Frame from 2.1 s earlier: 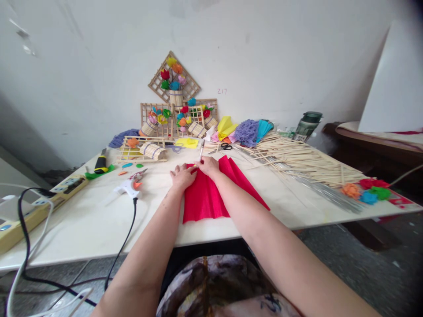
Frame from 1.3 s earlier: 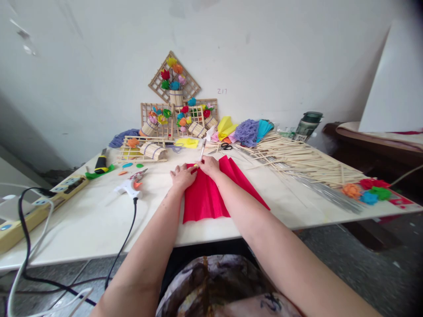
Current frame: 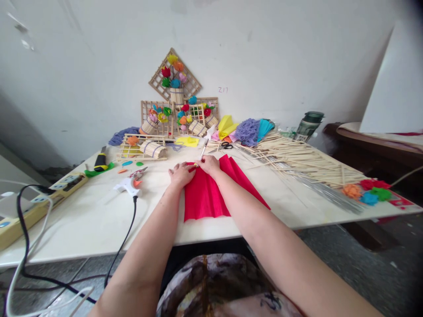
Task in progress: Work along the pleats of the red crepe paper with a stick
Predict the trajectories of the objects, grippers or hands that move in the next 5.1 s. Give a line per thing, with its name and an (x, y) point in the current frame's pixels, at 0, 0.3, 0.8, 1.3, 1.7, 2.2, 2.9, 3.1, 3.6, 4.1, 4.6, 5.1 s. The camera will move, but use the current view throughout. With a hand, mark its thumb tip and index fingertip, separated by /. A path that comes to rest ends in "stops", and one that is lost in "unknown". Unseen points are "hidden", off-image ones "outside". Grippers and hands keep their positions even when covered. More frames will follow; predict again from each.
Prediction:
left hand: (195, 171)/(195, 166) (194, 171)/(195, 166) (195, 171)/(195, 166) (194, 171)/(195, 165) (194, 171)/(194, 165) (195, 171)/(194, 165) (195, 170)/(192, 162) stops

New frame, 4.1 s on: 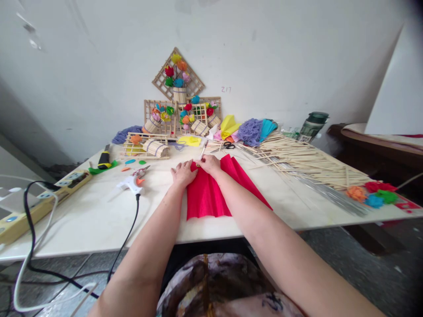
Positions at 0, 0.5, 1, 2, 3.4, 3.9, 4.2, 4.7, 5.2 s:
white pen-like stick: (203, 151) (203, 151) (202, 151) (202, 151) (210, 150) (213, 150) stops
right hand: (195, 161)/(199, 162) (195, 162)/(199, 162) (195, 161)/(199, 162) (194, 161)/(198, 161) (200, 155)/(204, 158) (204, 154)/(207, 157) stops

